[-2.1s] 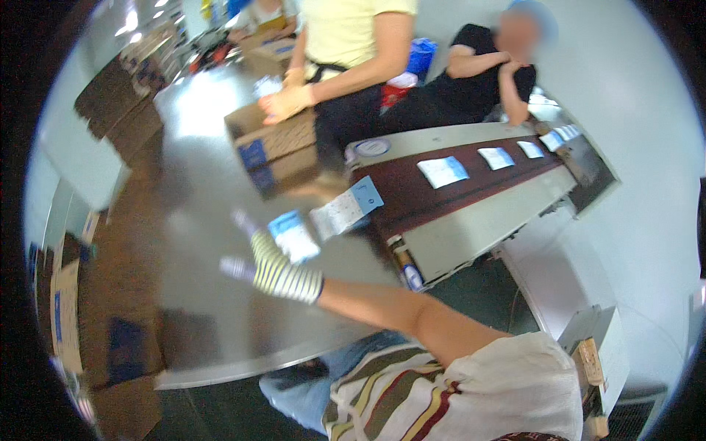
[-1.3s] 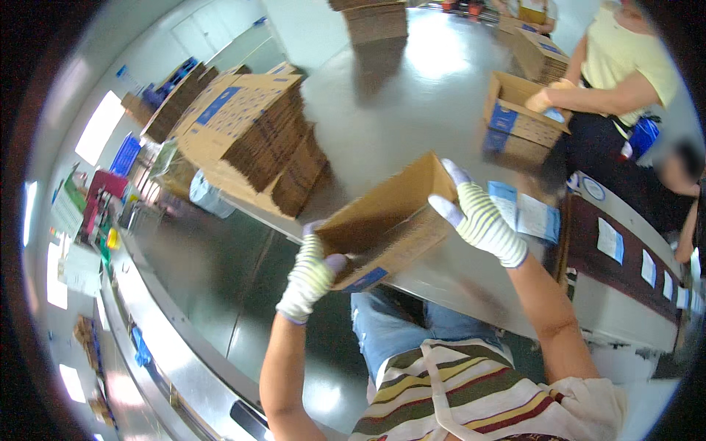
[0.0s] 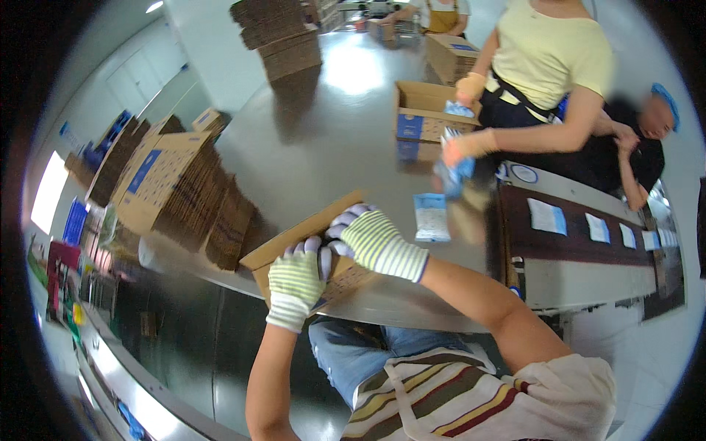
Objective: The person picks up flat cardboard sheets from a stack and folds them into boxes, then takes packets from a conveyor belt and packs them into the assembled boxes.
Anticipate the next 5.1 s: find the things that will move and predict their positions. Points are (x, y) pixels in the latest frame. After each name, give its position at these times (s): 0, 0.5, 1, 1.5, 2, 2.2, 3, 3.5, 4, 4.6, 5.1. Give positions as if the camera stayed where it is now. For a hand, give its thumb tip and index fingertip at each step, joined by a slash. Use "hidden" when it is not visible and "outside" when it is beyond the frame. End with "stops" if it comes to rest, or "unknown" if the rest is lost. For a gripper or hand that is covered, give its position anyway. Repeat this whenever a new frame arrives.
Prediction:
brown cardboard box with blue label: (312, 251) (275, 224) (323, 271) (347, 267) (338, 251) stops
left hand: (331, 262)/(314, 250) (287, 277)/(258, 256) (337, 313)/(341, 300) (303, 335)/(297, 296) (348, 322)/(333, 315) (348, 315)/(329, 310) (337, 307)/(335, 307) stops
right hand: (335, 248)/(333, 233) (357, 257)/(370, 200) (318, 283)/(313, 273) (324, 294)/(337, 277) (334, 240)/(347, 210) (327, 240)/(338, 211) stops

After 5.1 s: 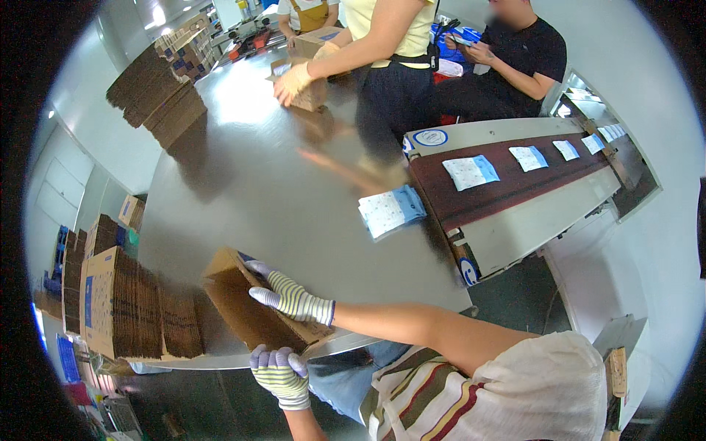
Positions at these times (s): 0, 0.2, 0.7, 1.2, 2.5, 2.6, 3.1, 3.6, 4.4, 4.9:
brown cardboard box with blue label: (265, 304) (262, 305) (259, 311) (259, 309) (261, 289) (262, 293) (257, 299) (269, 312) (263, 317) (261, 319)
bunch of blue and white packets: (392, 211) (392, 211) (392, 211) (391, 215) (269, 323) (270, 327) (290, 333) (309, 338) (304, 340) (311, 337)
bunch of blue and white packets: hidden hidden hidden hidden (390, 209) (390, 209) (390, 209) (390, 209) (386, 236) (256, 269)
left hand: (292, 352)/(289, 353) (288, 353)/(285, 354) (283, 362)/(282, 363) (280, 361)/(279, 362) (296, 352)/(284, 348) (265, 327)/(253, 319) (285, 321)/(276, 320) (304, 333)/(292, 334) (302, 337)/(289, 336) (301, 328)/(293, 322)
right hand: (250, 293)/(249, 262) (247, 294)/(246, 266) (342, 267)/(337, 255) (397, 215)/(386, 196) (297, 329)/(269, 295) (306, 329)/(277, 295) (303, 357)/(300, 346) (342, 292)/(337, 269) (401, 246)/(389, 217) (275, 302)/(249, 289)

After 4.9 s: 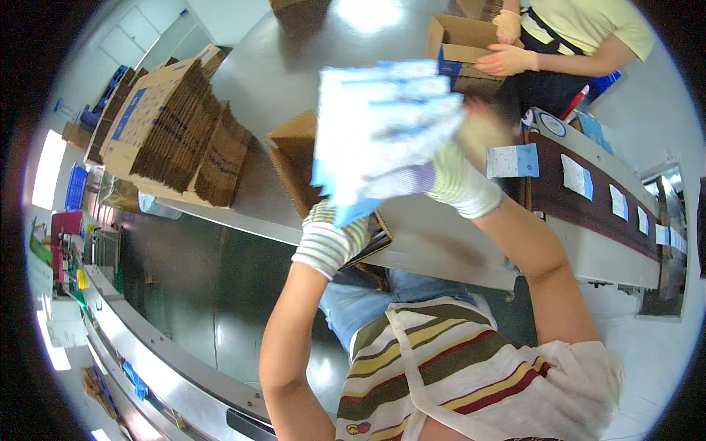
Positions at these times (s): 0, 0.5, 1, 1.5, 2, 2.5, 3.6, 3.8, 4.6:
brown cardboard box with blue label: (325, 193) (340, 185) (314, 189) (328, 181) (346, 193) (338, 190) (323, 191) (318, 195) (324, 189)
bunch of blue and white packets: (375, 234) (350, 239) (329, 243) (336, 244) (344, 247) (349, 245) (364, 245) (362, 247) (366, 242)
bunch of blue and white packets: (381, 132) (315, 172) (331, 213) (343, 222) (358, 233) (354, 229) (365, 228) (362, 229) (367, 225)
bunch of blue and white packets: (512, 161) (512, 161) (512, 161) (512, 161) (512, 161) (506, 160) (434, 233) (431, 241) (439, 250)
left hand: (362, 221)/(355, 212) (377, 203)/(368, 198) (335, 182)/(330, 177) (337, 211)/(328, 194) (346, 209)/(336, 189) (348, 209)/(336, 185) (354, 205)/(343, 184) (353, 205)/(343, 183) (353, 210)/(344, 180)
right hand: (376, 176)/(356, 149) (342, 188)/(332, 155) (357, 269)/(351, 242) (357, 272)/(355, 254) (576, 174)/(572, 157) (508, 166)/(499, 143) (456, 268)/(448, 269) (453, 272)/(445, 272) (466, 292)/(465, 279)

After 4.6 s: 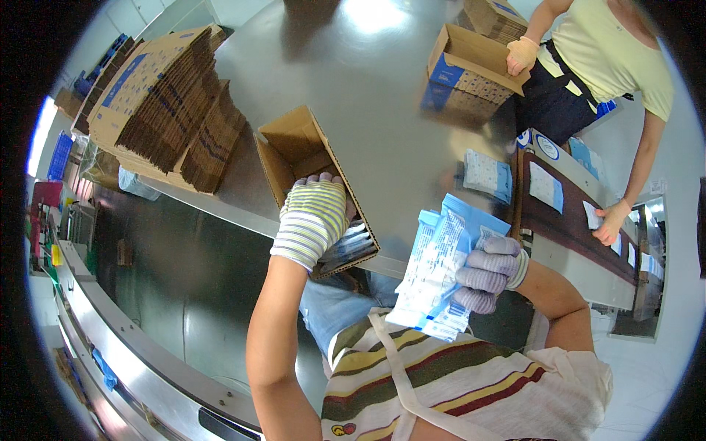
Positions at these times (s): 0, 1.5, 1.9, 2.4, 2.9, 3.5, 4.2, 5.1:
brown cardboard box with blue label: (317, 191) (317, 195) (339, 168) outside outside outside outside hidden
brown cardboard box with blue label: (149, 86) (149, 86) (149, 86) (149, 86) (147, 77) (131, 131) (341, 258) (326, 213)
bunch of blue and white packets: (351, 248) (365, 250) hidden hidden hidden hidden hidden hidden
bunch of blue and white packets: (445, 267) (311, 166) (353, 157) hidden hidden hidden hidden hidden
left hand: (339, 214)/(332, 181) (366, 213)/(352, 192) (379, 204)/(372, 192) (338, 276)/(337, 258) (338, 292)/(334, 285) (324, 297)/(318, 289) (228, 308)/(211, 294) (242, 221)/(221, 227)
right hand: (458, 305)/(458, 293) (340, 198)/(334, 148) (346, 273)/(319, 257) (290, 83)/(288, 50) (170, 109)/(139, 112) (177, 182)/(141, 174) (455, 236)/(437, 224) (416, 179)/(411, 143)

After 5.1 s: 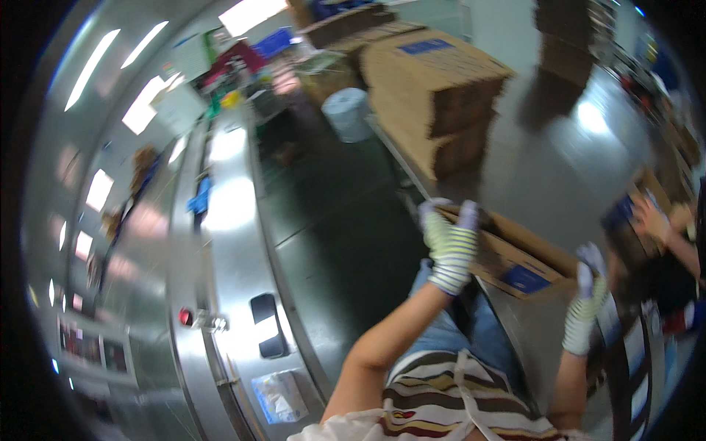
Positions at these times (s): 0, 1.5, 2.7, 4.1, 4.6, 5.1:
brown cardboard box with blue label: (513, 254) (565, 218) (547, 241) (550, 233) stops
left hand: (468, 211)/(447, 202) (547, 261)/(543, 229) (519, 297)/(510, 277) (525, 290)/(514, 274) (526, 287)/(514, 269) (531, 284)/(518, 269)
right hand: (585, 269)/(592, 247) (595, 260)/(611, 236) (571, 233)/(561, 235) (562, 275)/(575, 258) (644, 376)/(649, 367) (612, 321)/(618, 305)

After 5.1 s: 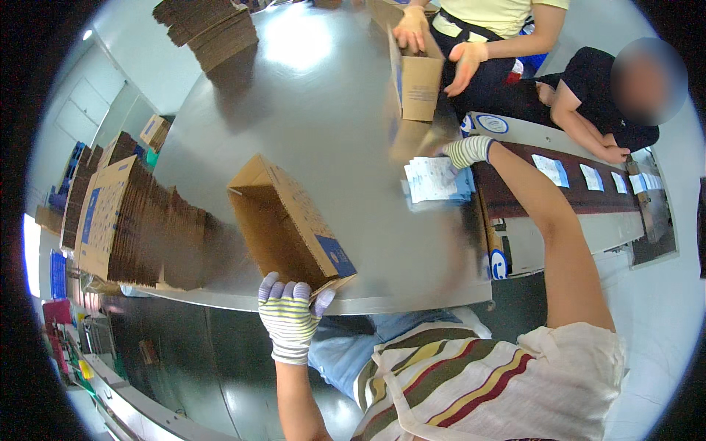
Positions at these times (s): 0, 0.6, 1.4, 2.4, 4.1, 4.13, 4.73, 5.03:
brown cardboard box with blue label: (289, 228) (287, 225) (294, 231) (280, 226) (295, 228) (295, 228) (295, 219) (276, 239)
bunch of blue and white packets: (437, 180) (329, 213) (307, 273) hidden (276, 257) (277, 258) (305, 281) (296, 293)
bunch of blue and white packets: hidden (429, 182) (429, 182) (429, 182) (268, 214) (268, 214) (299, 247) (294, 263)
left hand: (330, 288)/(305, 296) (346, 282)/(324, 285) (301, 215)/(297, 212) (330, 265)/(318, 252) (337, 257)/(320, 239) (336, 257)/(319, 239) (298, 201)/(295, 200) (307, 245)/(292, 236)
right hand: (450, 177)/(440, 159) (362, 246)/(338, 205) (335, 281)/(311, 231) (410, 213)/(407, 185) (284, 231)/(272, 183) (290, 232)/(277, 184) (322, 291)/(304, 247) (320, 302)/(309, 294)

